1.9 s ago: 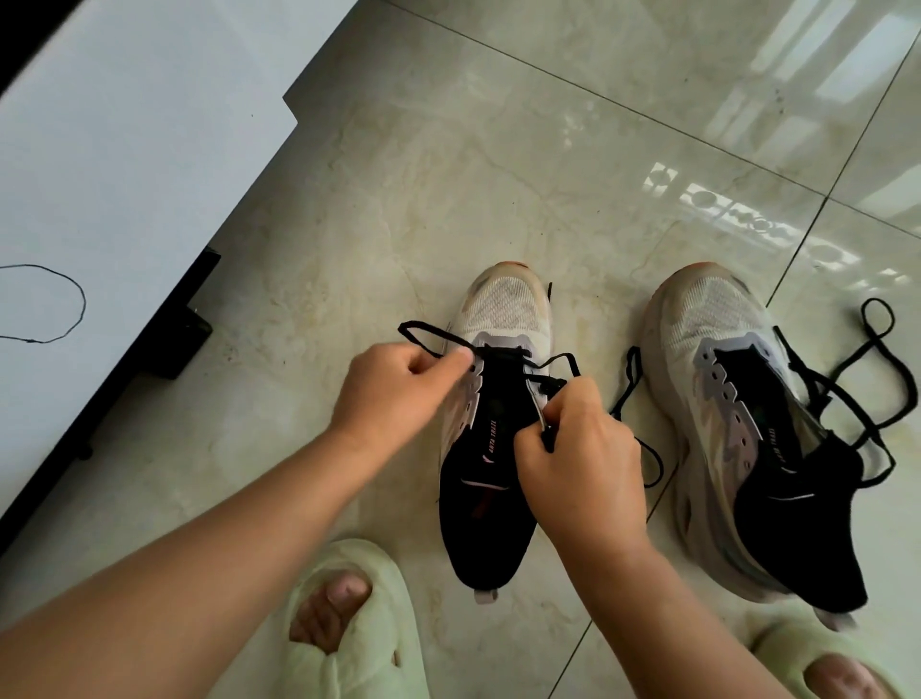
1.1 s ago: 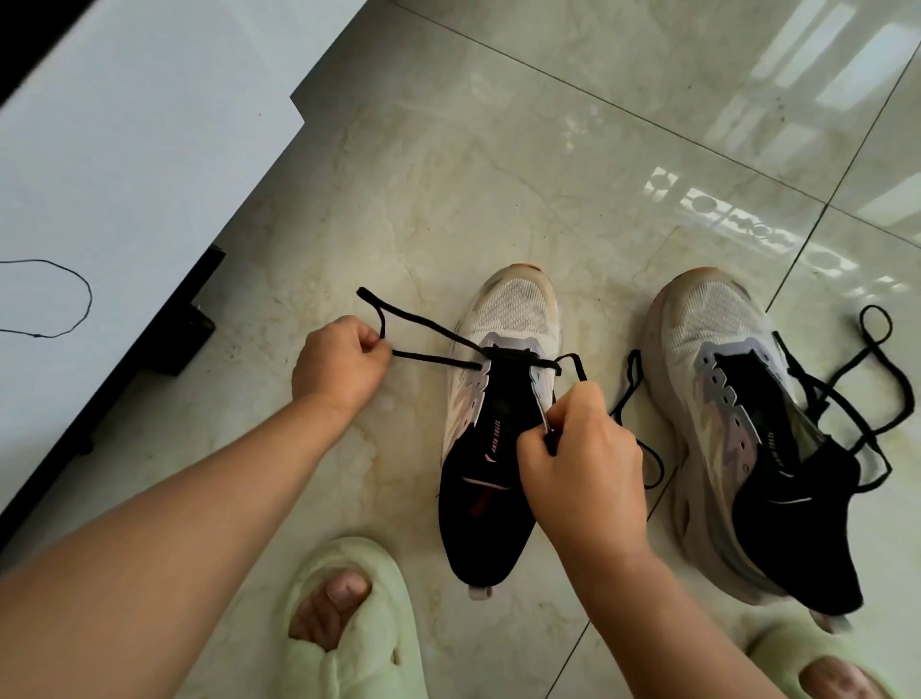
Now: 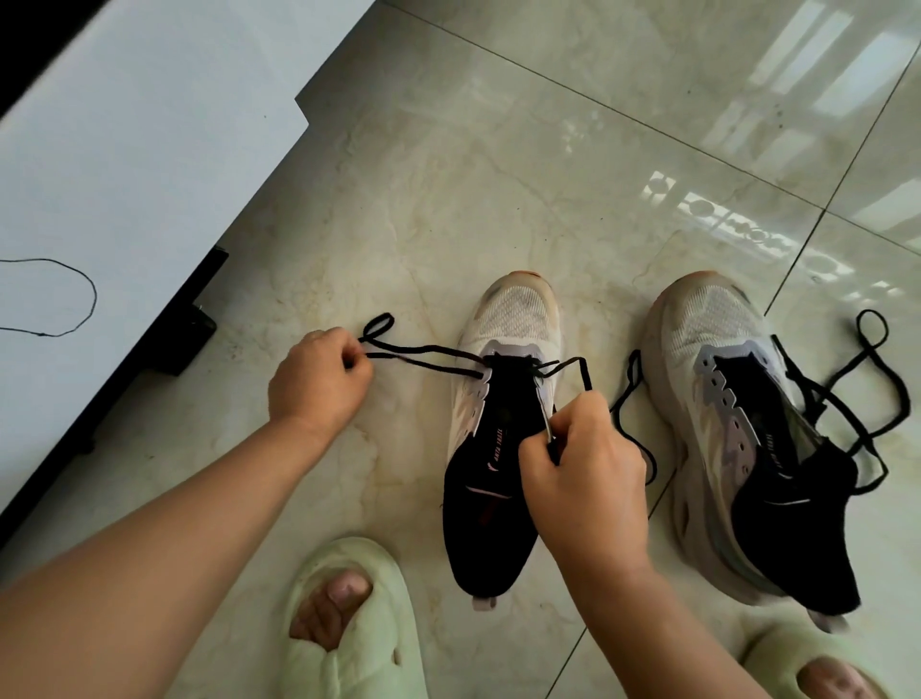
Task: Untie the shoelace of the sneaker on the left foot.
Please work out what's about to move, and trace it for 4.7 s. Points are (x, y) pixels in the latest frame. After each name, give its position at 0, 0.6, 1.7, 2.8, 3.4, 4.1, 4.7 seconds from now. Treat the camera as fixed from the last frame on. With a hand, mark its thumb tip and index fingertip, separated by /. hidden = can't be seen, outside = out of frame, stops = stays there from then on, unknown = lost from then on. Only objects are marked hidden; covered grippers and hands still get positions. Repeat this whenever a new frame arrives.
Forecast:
black shoelace: (439, 359) (483, 353) (541, 372) (541, 372) (541, 372) (470, 349) (495, 369)
left hand: (358, 357)/(362, 357) (471, 362)/(466, 367) (476, 366)/(489, 360) (455, 364)/(457, 366) (487, 382)/(473, 338) (471, 409)/(481, 382) (471, 414)/(491, 392)
right hand: (540, 431)/(557, 446) (536, 432)/(555, 447) (531, 431)/(550, 443) (525, 432)/(544, 441) (506, 398)/(537, 428) (520, 352)/(527, 363) (529, 371)/(507, 346)

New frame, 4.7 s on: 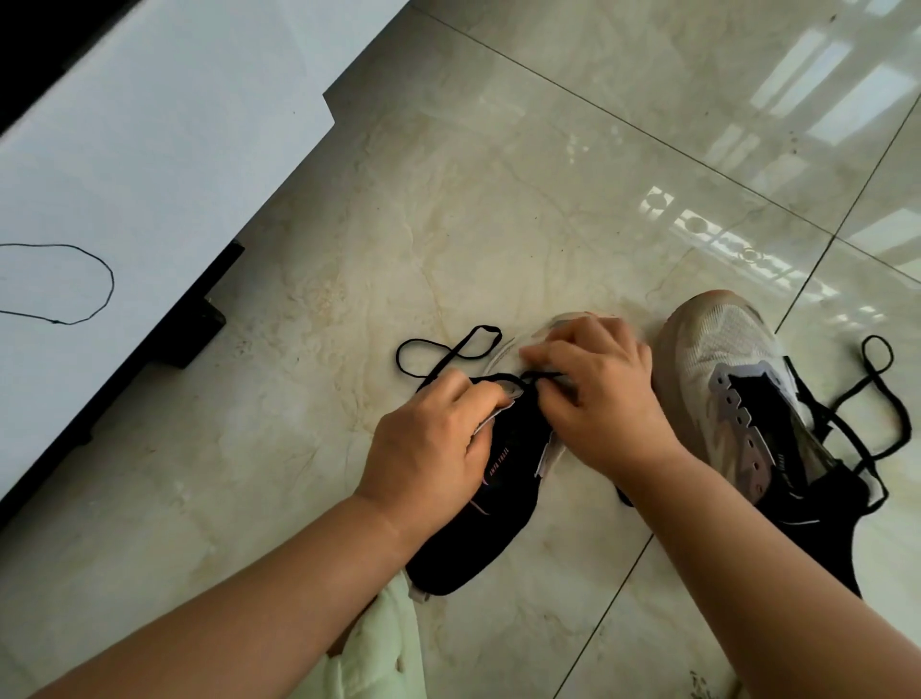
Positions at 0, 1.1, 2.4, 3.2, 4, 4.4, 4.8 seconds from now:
black shoelace: (511, 378) (526, 379) (516, 385) (522, 379) (526, 379) (534, 369) (528, 384)
right hand: (546, 381)/(524, 354) (559, 346)/(546, 342) (547, 382)/(523, 379) (548, 380)/(524, 374) (551, 384)/(529, 382) (554, 340)/(548, 342) (540, 382)/(523, 374)

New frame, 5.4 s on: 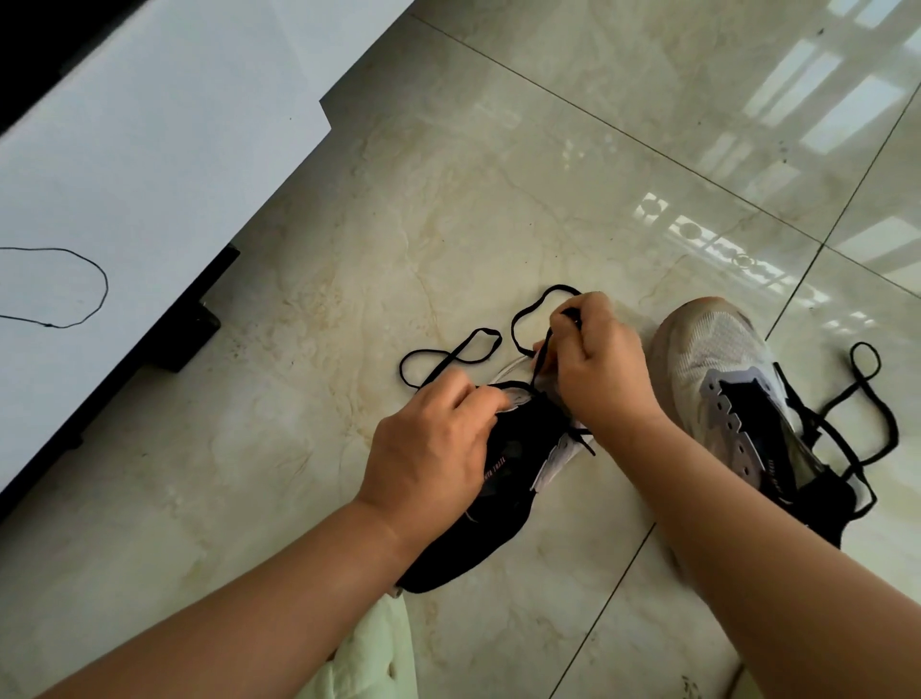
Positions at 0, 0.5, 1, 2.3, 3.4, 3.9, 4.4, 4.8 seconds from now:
white and black sneaker: (505, 458) (498, 456) (501, 454) (487, 440) (490, 446) (483, 464) (482, 462) (472, 454)
black shoelace: (538, 363) (534, 376) (538, 377) (524, 331) (550, 400) (565, 451) (555, 436) (547, 455)
left hand: (484, 419)/(504, 407) (476, 419)/(499, 406) (480, 418)/(503, 405) (459, 419)/(469, 401) (451, 408)/(462, 400) (449, 408)/(458, 408) (439, 408)/(450, 405) (427, 401)/(439, 401)
right hand: (560, 310)/(557, 317) (547, 391)/(510, 378) (556, 364)/(546, 364) (552, 406)/(551, 398) (542, 409)/(544, 394) (587, 481)/(594, 495) (557, 455)/(577, 470) (558, 486)/(573, 484)

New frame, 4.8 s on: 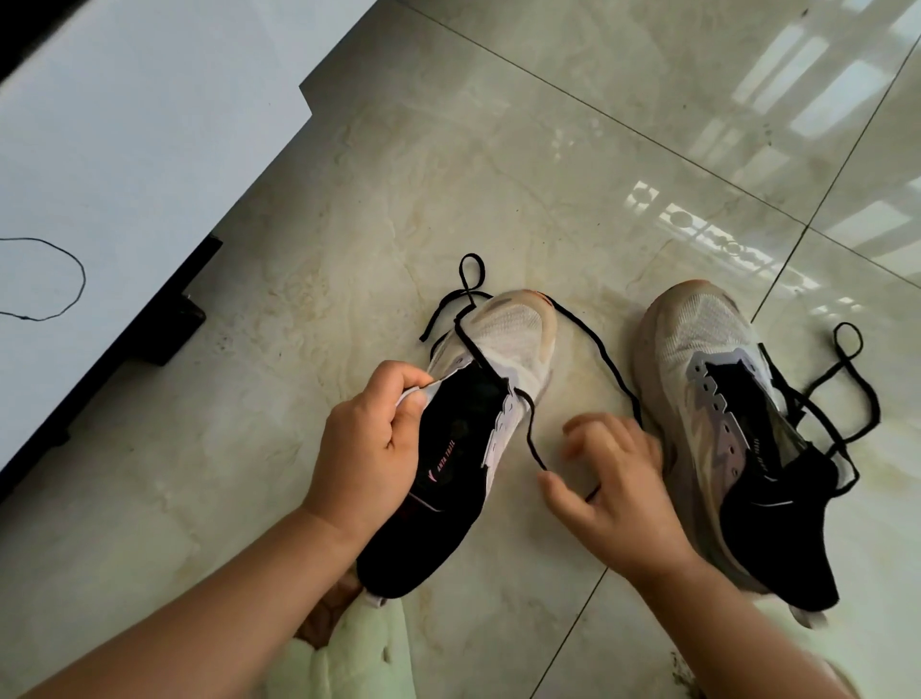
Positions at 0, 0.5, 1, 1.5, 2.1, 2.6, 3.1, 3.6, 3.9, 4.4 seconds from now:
black shoelace: (535, 440) (540, 410) (535, 403) (543, 417) (545, 393) (540, 397) (544, 391) stops
left hand: (415, 389)/(426, 388) (424, 390)/(436, 389) (421, 374)/(431, 375) (420, 384)/(431, 383) (450, 408)/(449, 391) (481, 410)/(507, 386) (489, 404)/(505, 383) stops
right hand: (546, 470)/(561, 467) (543, 422)/(558, 435) (544, 434)/(556, 412) (557, 434)/(581, 451) (536, 398)/(529, 385) (545, 395)/(541, 406) (516, 390)/(526, 370) (552, 404)/(560, 417) (526, 385)/(526, 366) (513, 375)/(514, 386)

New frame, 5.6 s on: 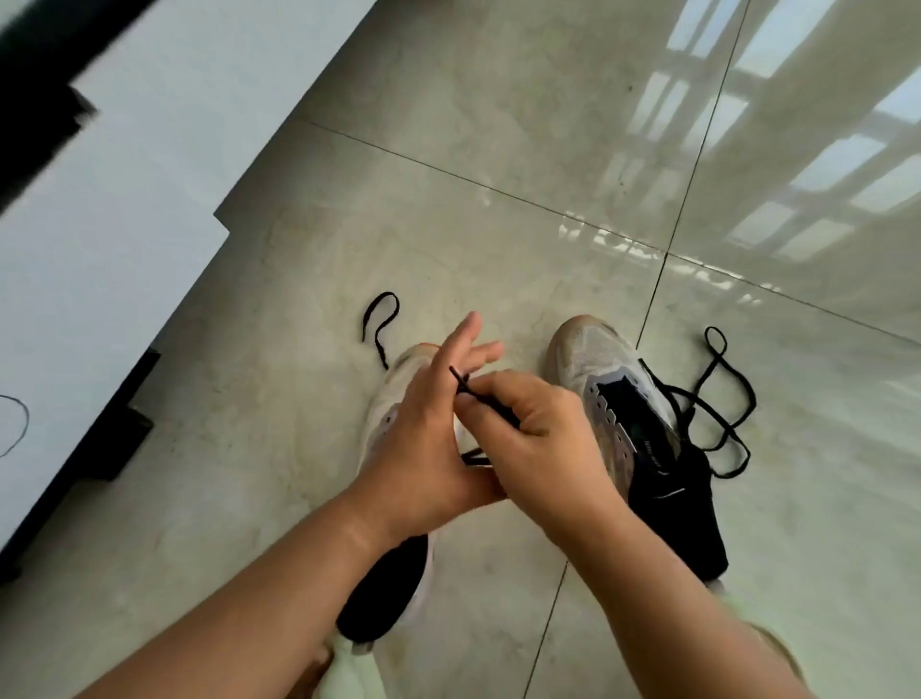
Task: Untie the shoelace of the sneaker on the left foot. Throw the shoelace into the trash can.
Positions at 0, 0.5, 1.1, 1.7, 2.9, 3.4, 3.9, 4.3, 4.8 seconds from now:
black shoelace: (478, 404) (479, 378) (532, 370) (516, 361) hidden hidden hidden hidden hidden
black shoelace: (714, 404) (714, 404) (697, 414) (724, 390) hidden hidden hidden hidden hidden
left hand: (526, 469)/(486, 319) (531, 369)/(524, 398) (635, 364)/(582, 393) (578, 300)/(595, 295) unknown
right hand: (461, 394)/(451, 405) (670, 259)/(657, 305) (676, 446)/(682, 388) (730, 373)/(706, 362) unknown

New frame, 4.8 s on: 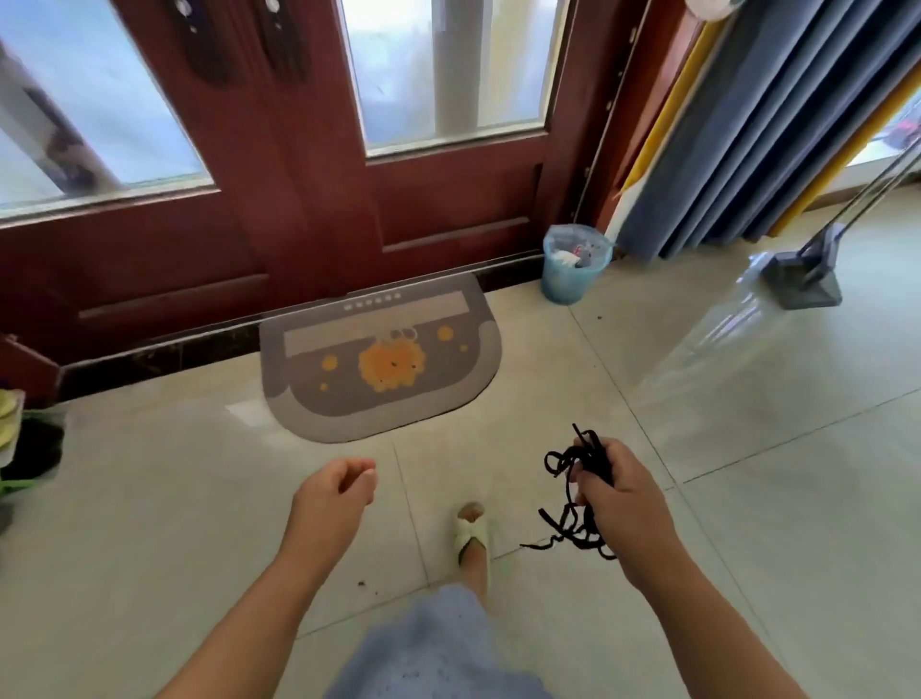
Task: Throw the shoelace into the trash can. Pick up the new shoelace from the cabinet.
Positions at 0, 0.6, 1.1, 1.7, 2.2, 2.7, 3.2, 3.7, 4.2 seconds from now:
black shoelace: (578, 490) (628, 308) (614, 237) (588, 242) (572, 246) (572, 246) (572, 246) hidden hidden
black shoelace: (581, 490) (630, 308) (615, 237) (590, 242) (572, 246) (572, 246) (572, 246) hidden hidden
left hand: (371, 474)/(378, 467) (528, 203)/(531, 200) (537, 132)/(537, 135) (536, 135)/(538, 138) (551, 125)/(554, 127) (533, 103)/(533, 109) (384, 161)/(382, 159) (125, 288)/(121, 290) outside
right hand: (577, 467)/(569, 449) (637, 211)/(634, 197) (622, 141)/(621, 132) (598, 160)/(599, 157) (615, 147)/(614, 148) (588, 106)/(586, 111) (452, 121)/(451, 126) (194, 192)/(191, 192) outside

